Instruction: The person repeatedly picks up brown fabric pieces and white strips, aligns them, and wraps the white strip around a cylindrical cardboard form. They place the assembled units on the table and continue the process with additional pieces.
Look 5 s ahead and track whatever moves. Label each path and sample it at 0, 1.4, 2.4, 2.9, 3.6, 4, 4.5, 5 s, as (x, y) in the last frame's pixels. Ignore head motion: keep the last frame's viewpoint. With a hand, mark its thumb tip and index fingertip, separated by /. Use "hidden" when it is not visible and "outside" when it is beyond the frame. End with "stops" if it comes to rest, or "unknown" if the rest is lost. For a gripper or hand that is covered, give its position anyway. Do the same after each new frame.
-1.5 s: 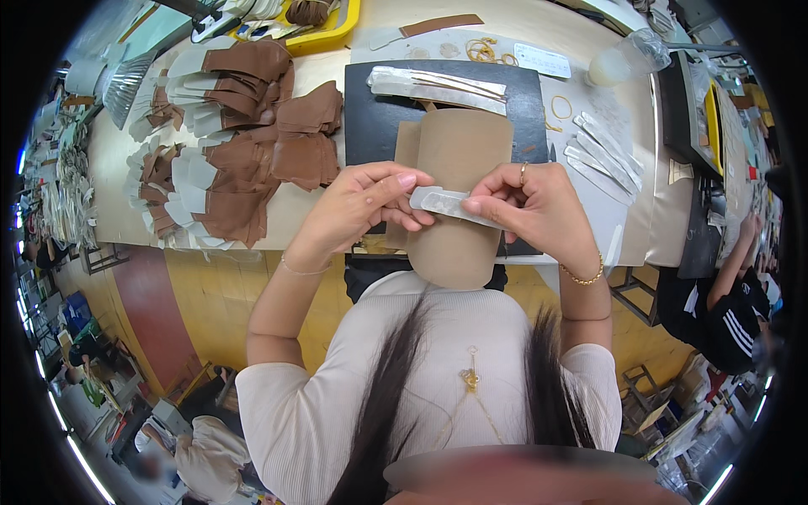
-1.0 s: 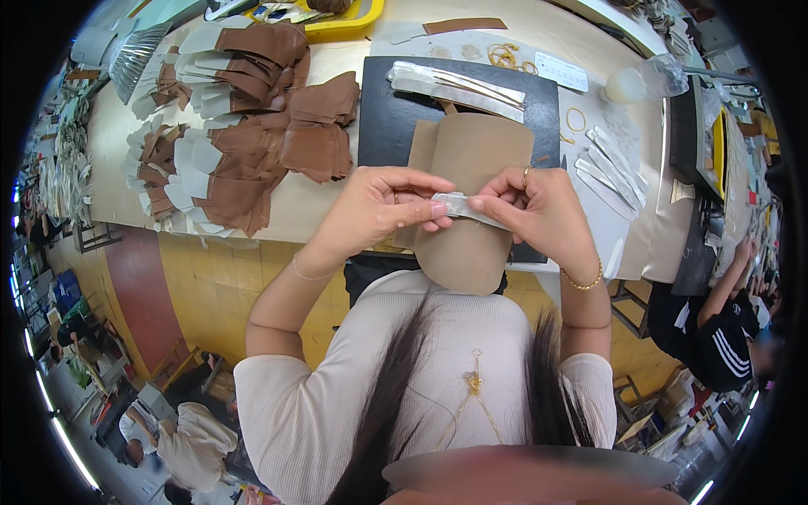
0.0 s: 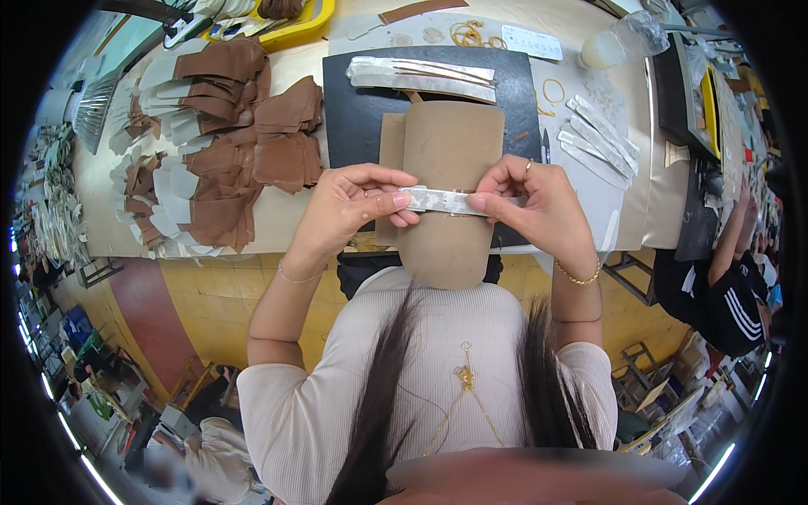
white strip: (457, 202) (429, 204) (427, 199) (463, 187) (428, 189) (460, 115) (332, 47) (423, 66)
brown fabric strap with grey tip: (457, 212) (439, 214) (436, 210) (480, 200) (437, 204) (465, 123) (332, 51) hidden
white strip: hidden hidden hidden hidden hidden hidden (591, 114) (658, 113)
left hand: (404, 198)/(410, 182) (378, 196)/(367, 174) (374, 193)/(369, 175) (371, 194)/(348, 169) (376, 188)/(374, 151) (391, 90)/(402, 65) (341, 51)/(333, 40) (353, 37)/(347, 24)
right hand: (477, 200)/(487, 198) (497, 197)/(500, 188) (496, 189)/(496, 202) (392, 278)/(391, 193) (515, 223)/(498, 174) (610, 143)/(613, 129) (602, 129)/(604, 126) (660, 152)/(660, 151)

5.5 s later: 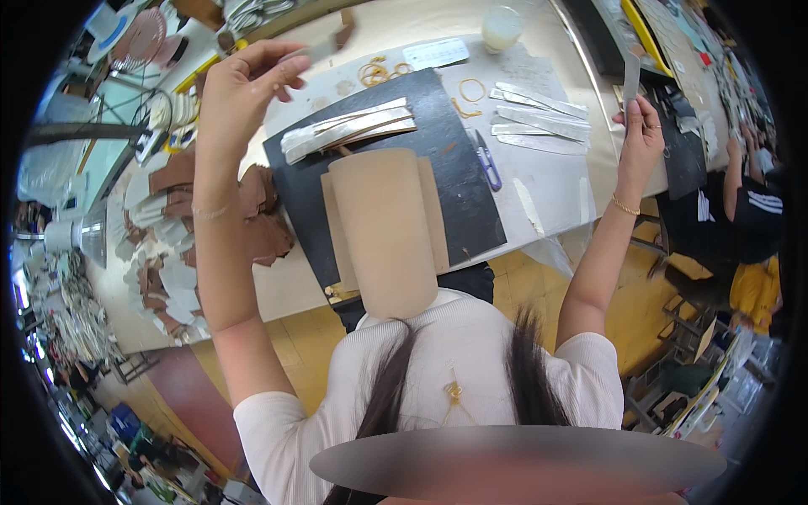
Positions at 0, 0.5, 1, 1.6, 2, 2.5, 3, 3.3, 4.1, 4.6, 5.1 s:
white strip: (630, 86) (445, 208) (418, 252) (416, 252) (416, 254) (413, 255) (394, 259) (384, 262) (343, 255) (376, 243) (372, 224)
brown fabric strap with grey tip: (333, 38) (404, 253) (395, 245) (395, 246) (401, 244) (406, 246) (390, 247) (387, 250) (384, 251) (382, 251) (378, 238)
left hand: (303, 62)/(302, 57) (353, 255)/(357, 241) (349, 256)/(359, 246) (353, 261)/(358, 247) (353, 258)/(358, 246) (346, 259)/(349, 244) (332, 260)/(336, 247) (332, 259)/(335, 247) (326, 256)/(325, 240) (332, 250)/(326, 236) (314, 222)/(316, 205)
right hand: (631, 102)/(629, 94) (460, 207)/(464, 209) (411, 252)/(419, 248) (408, 250)/(418, 248) (407, 251)/(427, 248) (421, 257)/(445, 249) (435, 242)/(451, 243) (424, 241)/(441, 246) (386, 329)/(363, 251) (423, 293)/(417, 214) (512, 160)/(508, 141)

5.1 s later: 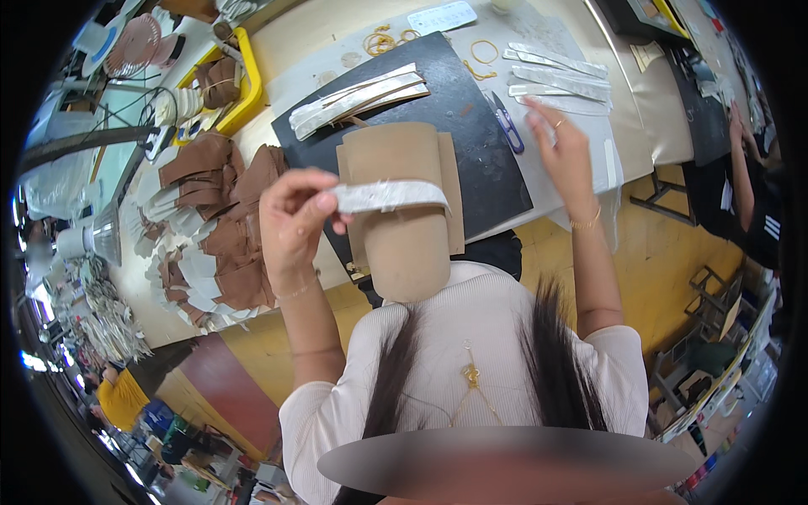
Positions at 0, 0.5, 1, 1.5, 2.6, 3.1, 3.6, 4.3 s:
white strip: (389, 194) (355, 91) stops
brown fabric strap with grey tip: (394, 207) (356, 100) hidden hidden hidden hidden hidden hidden
white strip: hidden hidden (546, 78) (565, 67) (465, 94) (457, 86) (449, 85) (511, 114)
brown fabric strap with grey tip: hidden hidden hidden hidden hidden (140, 322) (130, 284) (403, 194)
white strip: hidden hidden hidden hidden (454, 88) (446, 87) (437, 81) (465, 87)
left hand: (326, 196)/(327, 178) (294, 116)/(278, 101) (423, 212)/(408, 160) (205, 244)/(181, 244) (162, 296)/(168, 295) (130, 339)/(130, 334) (112, 312)/(111, 304) (362, 206)/(364, 185)
right hand: (533, 122)/(527, 102) (552, 86)/(550, 76) (559, 86)/(560, 81) (575, 75)/(578, 73) (476, 92)/(484, 88) (471, 86)/(476, 82) (470, 93)/(466, 84) (501, 88)/(501, 90)

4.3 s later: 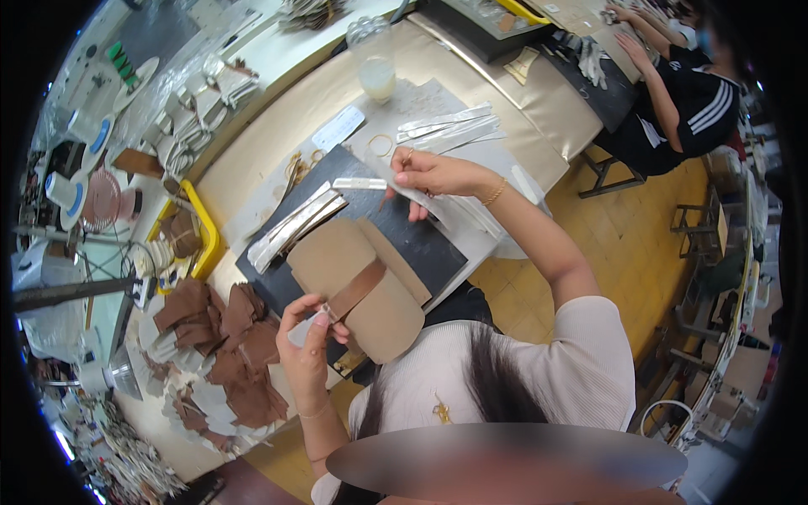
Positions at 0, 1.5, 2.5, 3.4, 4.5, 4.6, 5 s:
white strip: (414, 193) (354, 298) (359, 292) (361, 298) (352, 296) (349, 300) (357, 290)
left hand: (321, 314)/(319, 297) (330, 321)/(328, 305) (331, 317)/(312, 301) (323, 322)/(299, 306) (325, 325)/(295, 309) (327, 320)/(297, 304) (328, 315)/(303, 291)
right hand: (397, 175)/(400, 176) (349, 292)/(363, 285) (369, 283)/(370, 252) (380, 262)/(384, 238) (382, 355)/(336, 313) (390, 342)/(342, 293) (395, 271)/(383, 229)

